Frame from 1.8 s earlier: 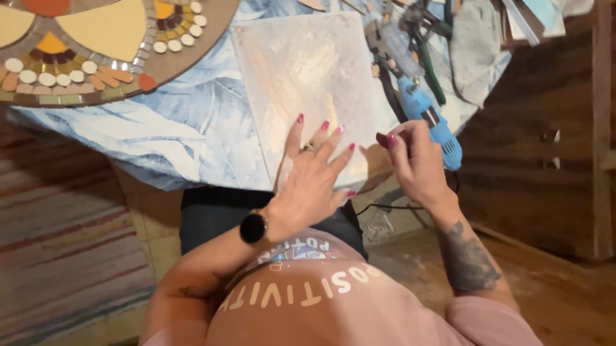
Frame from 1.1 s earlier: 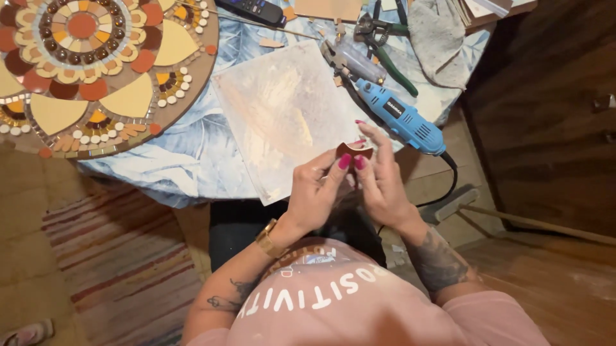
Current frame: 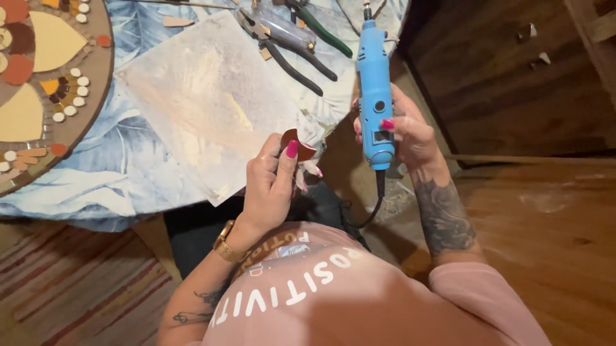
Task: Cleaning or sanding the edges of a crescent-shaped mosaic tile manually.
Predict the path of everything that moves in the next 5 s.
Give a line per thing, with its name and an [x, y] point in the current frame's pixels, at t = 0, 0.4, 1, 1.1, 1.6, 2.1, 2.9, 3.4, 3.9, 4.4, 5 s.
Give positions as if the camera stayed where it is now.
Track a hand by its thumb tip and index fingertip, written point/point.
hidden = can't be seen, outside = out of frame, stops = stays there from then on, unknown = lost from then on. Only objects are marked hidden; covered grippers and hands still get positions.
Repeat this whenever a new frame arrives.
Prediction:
brown crescent-shaped mosaic tile: [296, 147] [303, 149] [307, 153] [308, 151] [322, 155] [337, 164] [337, 168] [340, 168] stops
blue corded rotary tool: [375, 94] [373, 103] [388, 119] [385, 118] [379, 159] [362, 175] [363, 175] stops
left hand: [289, 145]/[301, 158] [301, 147]/[310, 160] [298, 151]/[314, 162] [300, 148]/[313, 159] [313, 152]/[325, 142] [327, 155]/[346, 141] [327, 157]/[347, 145] [328, 160]/[349, 150] [330, 160]/[351, 150] [328, 158]/[350, 149] [331, 162]/[353, 153]
right hand: [382, 118]/[366, 84] [379, 148]/[366, 90] [383, 161]/[390, 93] [384, 159]/[386, 96] [355, 180]/[370, 153] [341, 187]/[351, 163] [338, 186]/[348, 176] [340, 186]/[346, 173] [341, 186]/[345, 176] [341, 188]/[347, 180] [340, 188]/[347, 173]

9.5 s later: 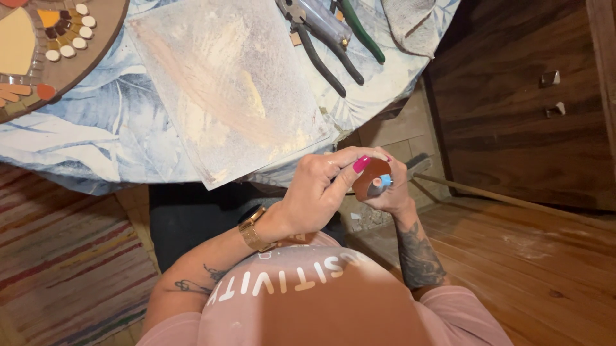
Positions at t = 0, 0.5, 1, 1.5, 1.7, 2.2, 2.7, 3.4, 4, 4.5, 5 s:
left hand: [363, 159]/[387, 157] [361, 160]/[384, 158] [363, 161]/[384, 160] [363, 161]/[385, 162] [363, 162]/[385, 163] [366, 163]/[386, 169] [369, 163]/[387, 171] [368, 163]/[386, 169] [371, 163]/[382, 178] [368, 163]/[384, 175] [367, 165]/[385, 173]
right hand: [353, 183]/[362, 173] [353, 191]/[371, 165] [352, 189]/[369, 159] [354, 193]/[372, 162] [357, 196]/[375, 164] [357, 194]/[378, 163] [358, 195]/[376, 162] [358, 195]/[376, 164] [358, 196]/[378, 161] stops

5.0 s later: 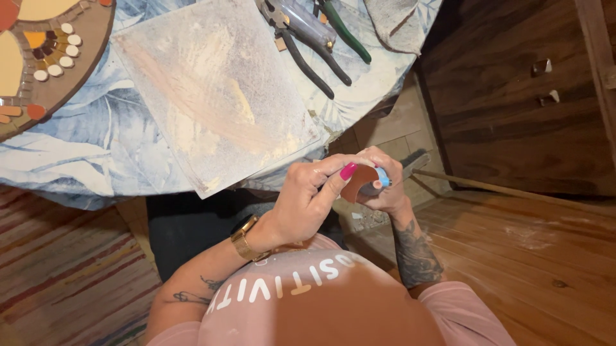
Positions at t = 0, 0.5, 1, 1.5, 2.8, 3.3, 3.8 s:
blue corded rotary tool: [381, 180] [379, 180] [378, 179] [378, 181] [373, 185] stops
left hand: [349, 166]/[368, 174] [349, 166]/[369, 171] [348, 166]/[369, 171] [348, 166]/[367, 174] [345, 168]/[366, 165] [341, 164]/[367, 158] [343, 165]/[368, 159]
right hand: [349, 199]/[367, 160] [348, 198]/[361, 166] [346, 197]/[363, 167] [346, 200]/[359, 164] [342, 200]/[356, 169] [342, 198]/[352, 183] [344, 196]/[353, 190]

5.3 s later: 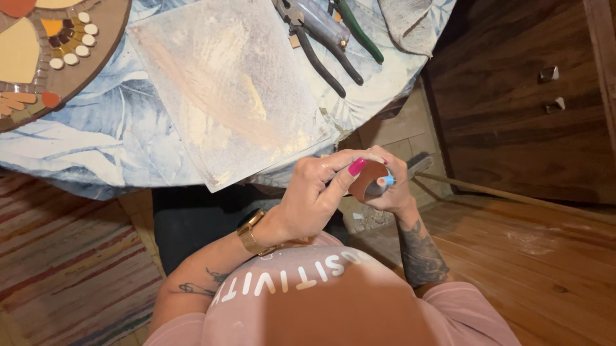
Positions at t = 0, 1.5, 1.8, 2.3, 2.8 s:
brown crescent-shaped mosaic tile: [366, 178] [365, 175] [365, 175] [348, 147] [337, 140]
blue corded rotary tool: [386, 181] [384, 174] [384, 173] [377, 179] [391, 167]
left hand: [357, 162]/[382, 160] [358, 158]/[381, 155] [357, 167]/[375, 158] [341, 146]/[346, 138] [335, 149]/[347, 170]
right hand: [351, 196]/[365, 169] [349, 194]/[366, 162] [350, 194]/[367, 159] [350, 190]/[358, 171] [366, 178]/[376, 162]

